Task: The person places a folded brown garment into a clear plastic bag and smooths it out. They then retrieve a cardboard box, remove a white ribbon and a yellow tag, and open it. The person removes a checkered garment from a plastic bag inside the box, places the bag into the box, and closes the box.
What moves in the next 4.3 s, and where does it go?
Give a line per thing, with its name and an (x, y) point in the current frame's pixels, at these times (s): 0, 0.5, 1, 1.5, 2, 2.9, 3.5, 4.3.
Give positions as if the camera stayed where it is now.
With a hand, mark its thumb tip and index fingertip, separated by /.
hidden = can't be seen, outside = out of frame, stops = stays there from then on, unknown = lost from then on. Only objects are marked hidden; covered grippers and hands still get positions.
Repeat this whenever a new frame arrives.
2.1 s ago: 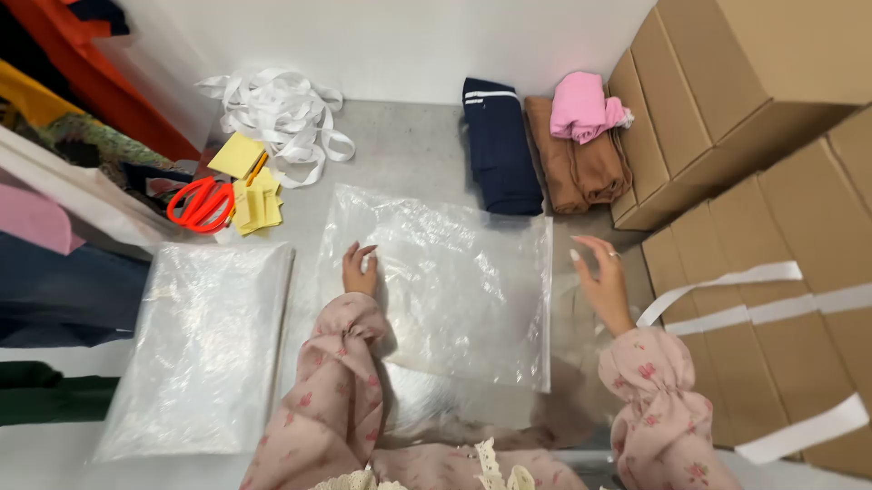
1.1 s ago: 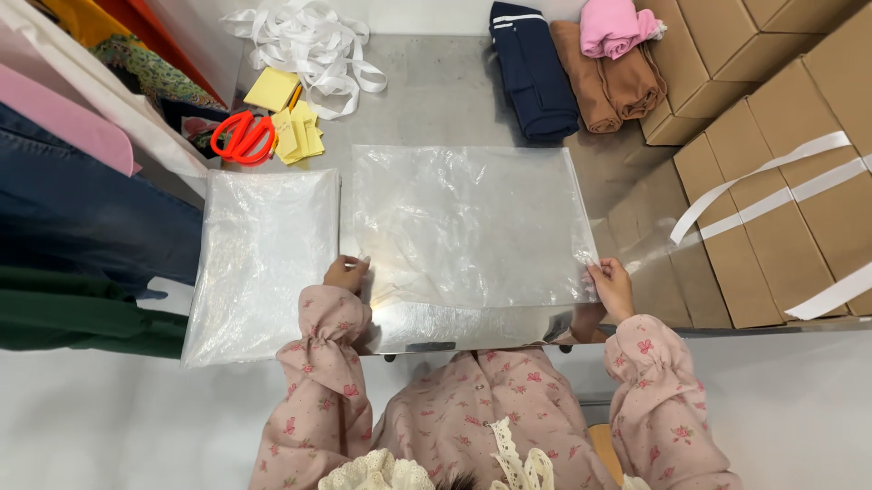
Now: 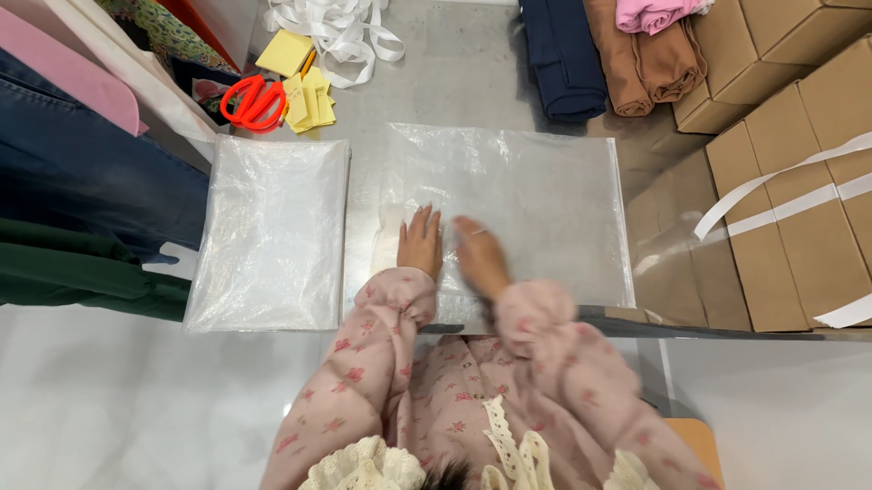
left hand: (439, 231)/(439, 211) (413, 246)/(395, 220) (497, 272)/(488, 238) (436, 254)/(420, 227) (425, 243)/(406, 224) (416, 145)/(403, 127) (405, 143)/(398, 126) (384, 220)/(378, 222)
right hand: (459, 244)/(453, 220) (577, 258)/(594, 235) (584, 261)/(601, 238) (518, 233)/(526, 216) (546, 206)/(561, 182) (527, 184)/(531, 173) (560, 164)/(579, 145) (473, 252)/(473, 225)

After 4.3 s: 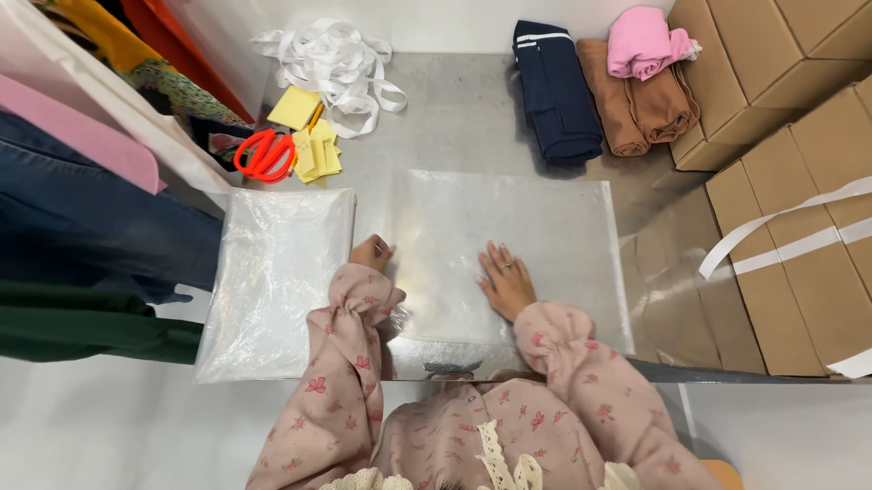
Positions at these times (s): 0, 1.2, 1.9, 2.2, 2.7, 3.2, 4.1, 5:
clear plastic bag: (507, 259) (501, 255) (502, 248) (502, 248) (502, 248) (502, 248) (502, 248) (476, 273)
left hand: (391, 250)/(386, 252) (483, 257)/(479, 240) (481, 261)/(476, 239) (479, 260)/(474, 238) (495, 225)/(476, 206) (480, 195)/(461, 174) (457, 274)/(445, 250) (419, 245)/(415, 243)
right hand: (477, 280)/(477, 254) (549, 267)/(551, 268) (527, 230)/(537, 213) (471, 210)/(471, 189) (534, 195)/(544, 178) (535, 194)/(545, 176) (503, 297)/(504, 269) (526, 250)/(529, 252)

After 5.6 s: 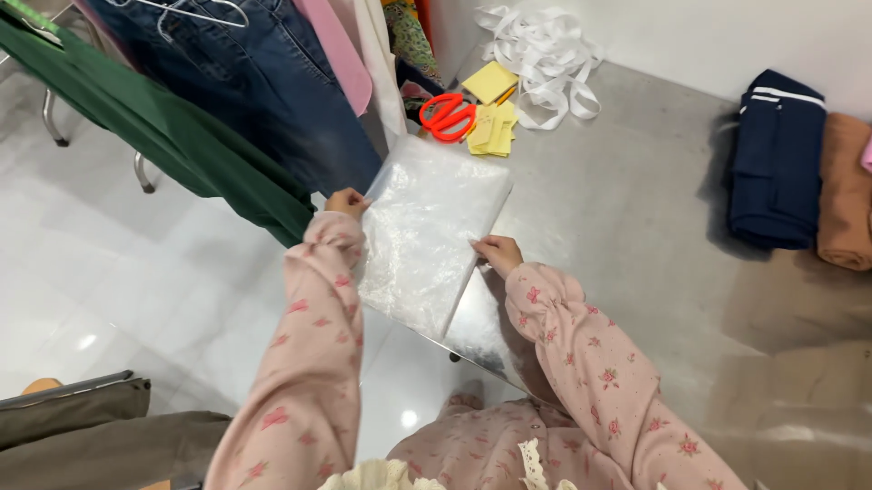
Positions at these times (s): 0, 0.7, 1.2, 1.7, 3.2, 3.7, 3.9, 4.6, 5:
left hand: (369, 202)/(365, 200) (387, 200)/(373, 180) (410, 207)/(391, 188) (411, 211)/(410, 203) outside outside outside unknown
right hand: (471, 245)/(472, 246) (464, 239)/(476, 226) (447, 248)/(451, 219) (553, 244)/(549, 235) outside outside outside unknown

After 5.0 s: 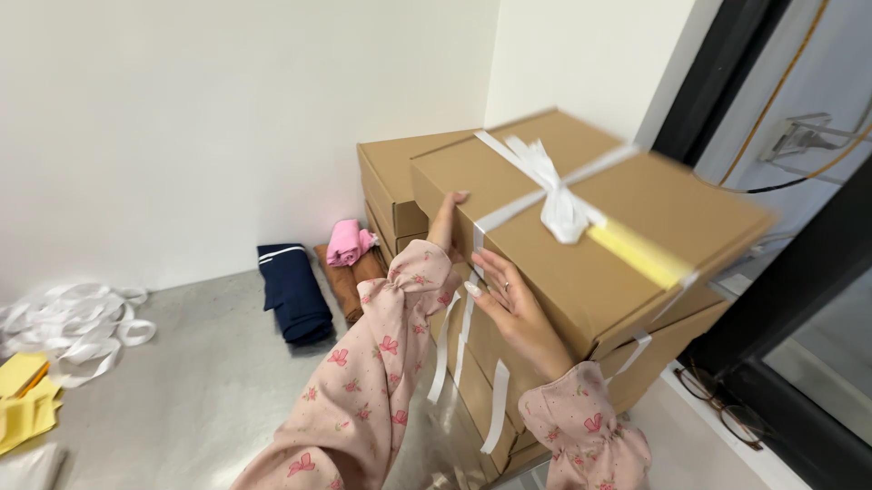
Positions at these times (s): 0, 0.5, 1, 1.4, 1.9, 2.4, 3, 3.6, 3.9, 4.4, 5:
brown cardboard box: (579, 220) (336, 224) (206, 384) (209, 395) (205, 406) stops
yellow paper tag: (640, 253) (431, 229) (294, 353) (286, 367) (277, 384) (287, 390) (194, 387) (65, 481) (14, 484) (54, 393) (18, 398)
white ribbon: (556, 189) (326, 211) (202, 375) (206, 388) (201, 405) stops
left hand: (467, 185)/(452, 218) (247, 288)/(248, 310) (146, 463)/outside (158, 462)/outside (145, 489)/outside (158, 473)/outside (165, 443)/(175, 442) outside outside (58, 414)/(41, 417) (83, 420)/(38, 420)
right hand: (470, 293)/(482, 247) (348, 357)/(332, 341) (300, 421)/(300, 461) (293, 414)/(294, 464) (283, 441)/(293, 473) (297, 397)/(291, 381) (232, 378)/(228, 376) (84, 479)/(64, 483) (132, 416)/(119, 396) (158, 398)/(146, 393) (155, 402)/(145, 396)

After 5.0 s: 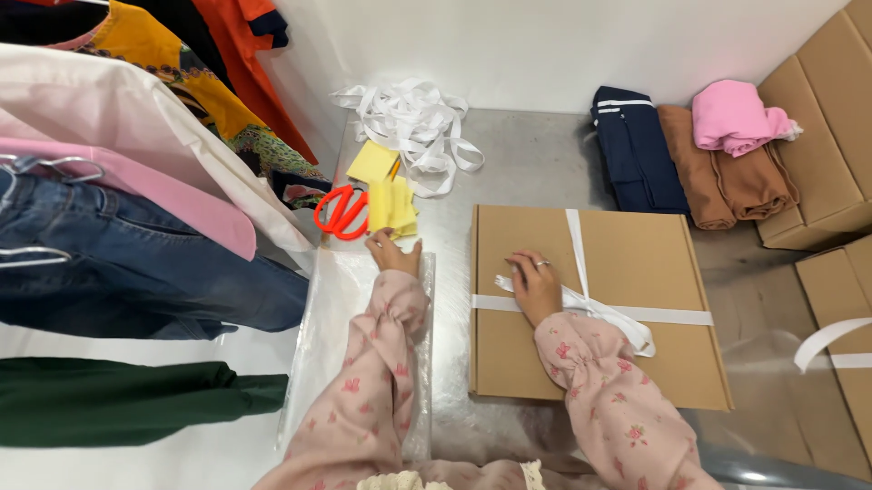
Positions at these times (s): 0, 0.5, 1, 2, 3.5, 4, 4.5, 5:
yellow paper tag: (380, 206) (354, 208) stops
white ribbon: (589, 305) (589, 309) (596, 321) (594, 324) (585, 313) (568, 320) (551, 318) (579, 296)
left hand: (420, 242)/(391, 230) (548, 294)/(545, 289) (549, 303)/(543, 308) (540, 302)/(524, 283) (567, 314)/(549, 299) (541, 275)/(527, 256) (536, 315)/(520, 296) (477, 272)/(466, 272)
right hand: (515, 268)/(509, 259) (644, 293)/(643, 283) (592, 316)/(598, 310) (588, 330)/(591, 315) (586, 341)/(591, 335) (691, 296)/(705, 269) (630, 310)/(634, 317) (722, 290)/(721, 301)

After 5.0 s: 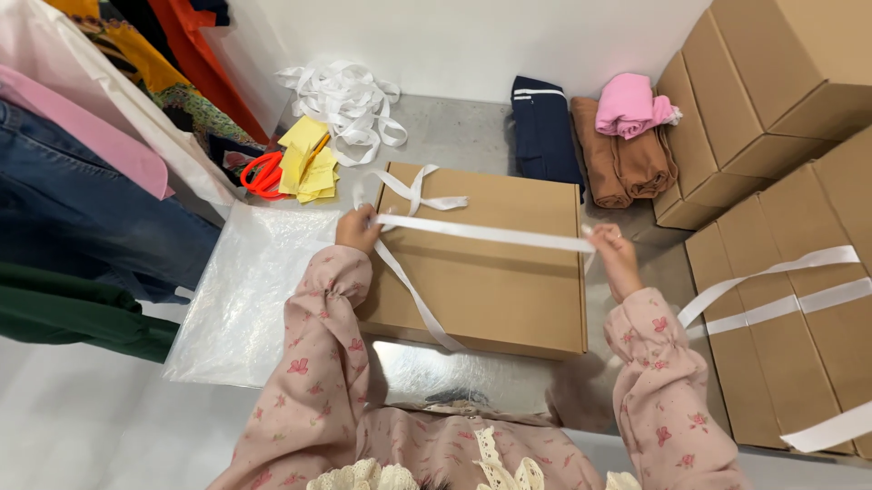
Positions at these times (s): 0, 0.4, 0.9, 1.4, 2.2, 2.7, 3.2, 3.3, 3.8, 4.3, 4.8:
white ribbon: (456, 230) (454, 289) (442, 350) (435, 368) (456, 367) (452, 389) (446, 373) (442, 371) (484, 390) (462, 399) (492, 396)
left hand: (386, 220)/(376, 220) (359, 281)/(355, 284) (357, 336)/(358, 335) (405, 363)/(403, 355) (474, 361)/(470, 363) (447, 375)/(446, 361) (433, 313)/(463, 334) (426, 311)/(463, 333) (471, 351)/(470, 355) (431, 370)/(441, 341) (416, 361)/(400, 330)
right hand: (590, 234)/(589, 245) (593, 284)/(592, 292) (596, 342)/(588, 354) (494, 384)/(501, 379) (489, 379)/(474, 376) (454, 356)/(444, 343) (437, 393)/(447, 406) (437, 412)/(453, 425) (493, 379)/(472, 356) (476, 361)/(465, 374) (494, 388)/(495, 382)

